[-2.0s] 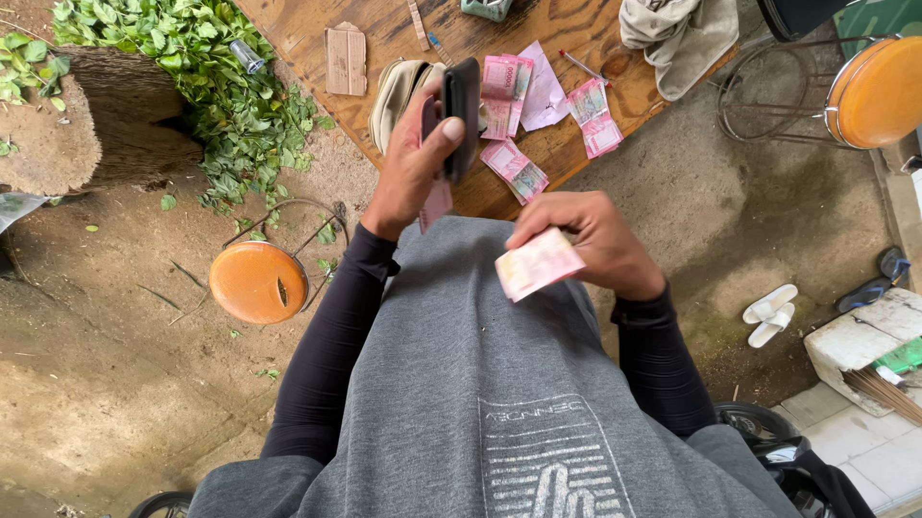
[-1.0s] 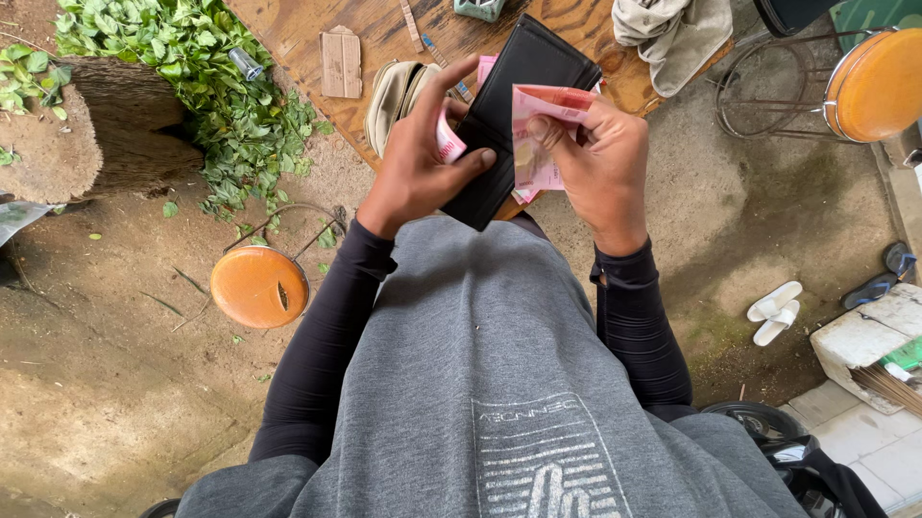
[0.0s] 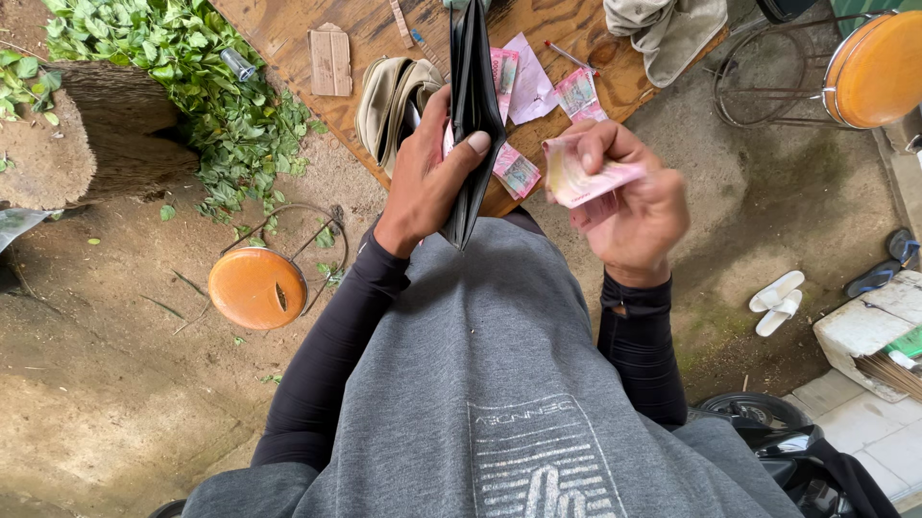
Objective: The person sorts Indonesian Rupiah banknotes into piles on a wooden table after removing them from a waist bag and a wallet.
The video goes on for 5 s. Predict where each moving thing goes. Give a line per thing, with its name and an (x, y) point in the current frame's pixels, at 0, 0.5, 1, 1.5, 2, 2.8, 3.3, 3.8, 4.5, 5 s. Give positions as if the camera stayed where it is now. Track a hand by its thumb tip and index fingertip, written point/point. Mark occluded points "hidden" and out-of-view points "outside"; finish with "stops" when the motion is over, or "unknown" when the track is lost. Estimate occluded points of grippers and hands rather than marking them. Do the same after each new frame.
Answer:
black leather wallet: (474, 118) (477, 128) (507, 123) (506, 129) (511, 136) (507, 149) (517, 148) (510, 139) (504, 122) (499, 117)
folded pink banknotes: (588, 174) (552, 156) (565, 139) hidden hidden (567, 128) hidden hidden hidden hidden
stack of pink banknotes: (448, 140) (454, 137) (461, 133) (473, 145) (472, 145) (468, 147) (479, 151) (468, 142) (476, 138) (472, 114)
left hand: (480, 138)/(459, 84) (457, 162)/(457, 149) (485, 143)/(472, 101) (500, 153)/(467, 113) (497, 153)/(465, 117) (488, 151)/(477, 151) (502, 158)/(475, 134) (495, 145)/(462, 125) (511, 137)/(464, 89) (511, 115)/(458, 101)
right hand: (632, 150)/(593, 163) (544, 138)/(579, 127) (556, 124)/(565, 99) (541, 87)/(545, 62) (559, 85)/(563, 95) (542, 128)/(558, 113) (565, 118)/(573, 131) (560, 86)/(572, 91) (504, 172)/(520, 169) (494, 180)/(503, 188)

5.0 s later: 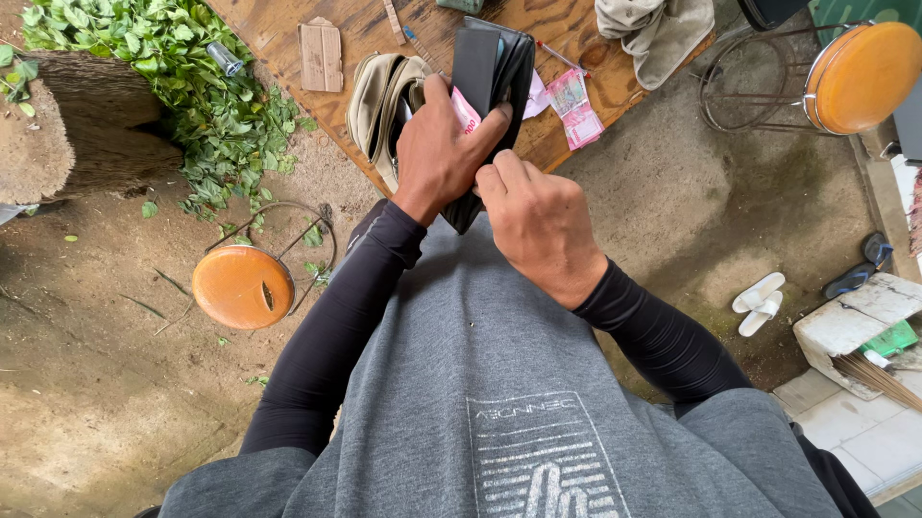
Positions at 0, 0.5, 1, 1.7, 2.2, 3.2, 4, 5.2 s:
black leather wallet: (491, 115) (489, 145) (506, 143) (508, 131) (501, 137) (505, 152) (493, 154) (499, 150)
folded pink banknotes: hidden hidden (570, 162) (537, 109) (520, 139) (535, 127) hidden hidden
stack of pink banknotes: (464, 112) (445, 226) (440, 226) (460, 225) (450, 219) (449, 185) (467, 144) (479, 153)
left hand: (503, 113)/(450, 99) (519, 145)/(513, 166) (498, 144)/(489, 124) (522, 149)/(475, 119) (506, 144)/(468, 114) (518, 143)/(490, 119) (509, 156)/(471, 123) (518, 139)/(464, 153)
right hand: (486, 177)/(495, 185) (510, 166)/(506, 156) (543, 151)/(541, 134) (531, 96)/(559, 88) (519, 123)/(516, 107) (524, 196)/(540, 181) (528, 157)/(550, 158) (531, 92)/(537, 96)

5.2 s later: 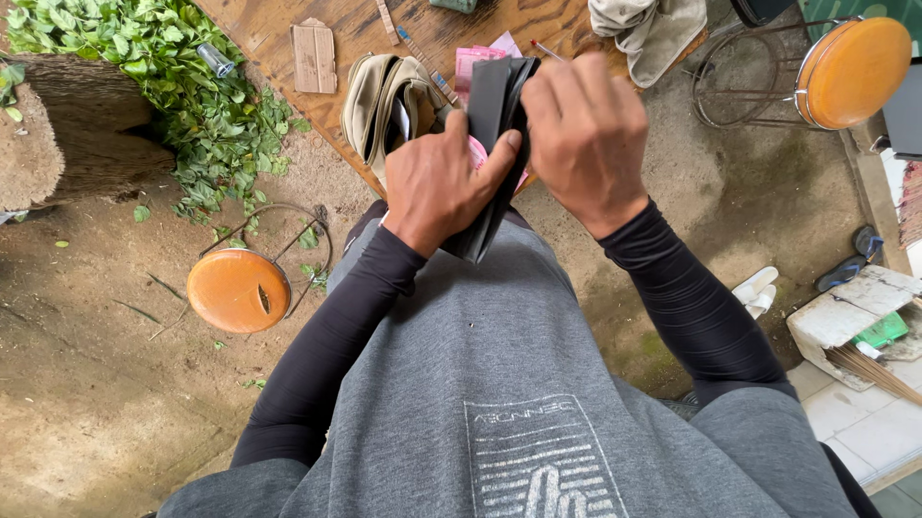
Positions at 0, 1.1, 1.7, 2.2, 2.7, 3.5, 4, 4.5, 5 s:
black leather wallet: (497, 150) (449, 194) (443, 166) (438, 144) (452, 130) (448, 151) (459, 113) (427, 123) (406, 110)
stack of pink banknotes: (477, 152) (393, 195) (306, 146) (331, 151) (354, 155) (323, 136) (335, 143) (337, 151) (340, 159)
beige waist bag: (390, 107) (390, 107) (394, 136) (395, 125) (413, 131) (397, 118) (407, 127) (386, 109) (373, 96)
left hand: (515, 139)/(462, 152) (425, 179)/(416, 176) (364, 114)/(355, 108) (381, 107)/(379, 107) (406, 114)/(404, 106) (390, 106)/(401, 99) (407, 117)/(406, 122) (371, 116)/(392, 96) (369, 124)/(392, 98)
right hand: (529, 91)/(535, 95) (453, 191)/(448, 154) (441, 175)/(426, 148) (452, 132)/(432, 113) (460, 116)/(426, 99) (456, 125)/(454, 115) (472, 112)/(488, 93) (433, 112)/(436, 89) (405, 90)/(421, 86)

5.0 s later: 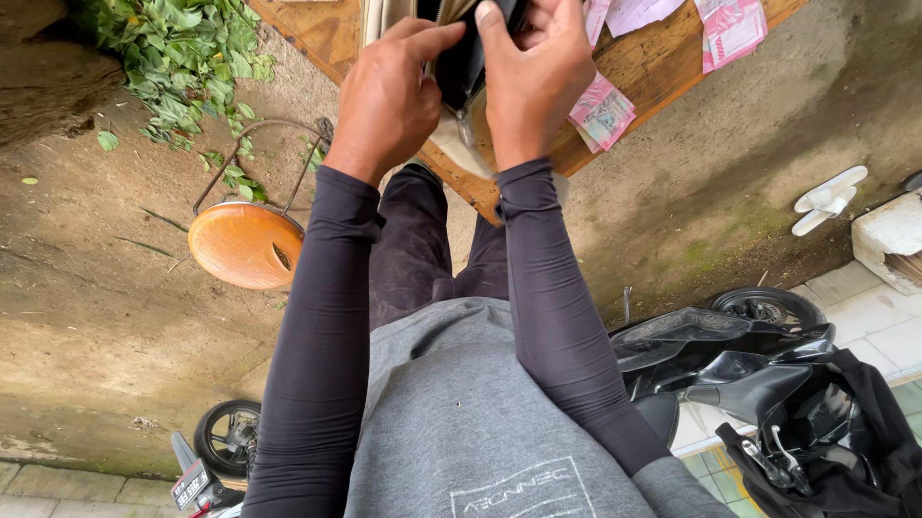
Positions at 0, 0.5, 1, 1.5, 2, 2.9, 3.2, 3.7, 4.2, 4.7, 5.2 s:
stack of pink banknotes: (375, 146) (388, 181) (457, 214) (415, 203) (497, 261) (564, 334) (589, 323) (571, 313) (545, 285) (492, 246) (448, 196)
left hand: (417, 81)/(455, 30) (353, 89)/(366, 11) (459, 184)/(488, 159) (453, 195)/(436, 174) (539, 283)/(495, 211) (577, 301)/(537, 186) (530, 279)/(520, 159) (541, 271)/(507, 163) (544, 276)/(488, 177) (454, 246)/(449, 167) (432, 208)/(430, 181)
right hand: (478, 10)/(507, 1) (492, 68)/(490, 72) (462, 233)/(460, 243) (468, 153)/(493, 95) (535, 252)/(535, 244) (592, 351)/(588, 304) (650, 323)/(636, 285) (607, 337)/(598, 289) (546, 297)/(538, 253) (481, 227)/(479, 202) (455, 187)/(441, 152)

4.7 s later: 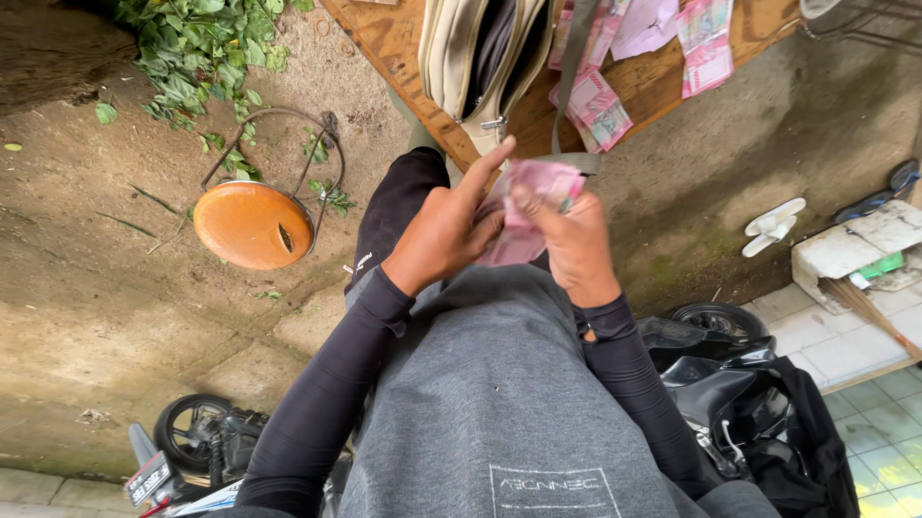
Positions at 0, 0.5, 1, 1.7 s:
stack of pink banknotes: (526, 209) (489, 168) (453, 170) (554, 91)
left hand: (495, 207)/(500, 140) (475, 177)/(473, 156) (437, 158)/(450, 132) unknown
right hand: (518, 192)/(514, 175) (497, 161)/(489, 131) (508, 153)/(502, 118) (576, 93)/(567, 65)

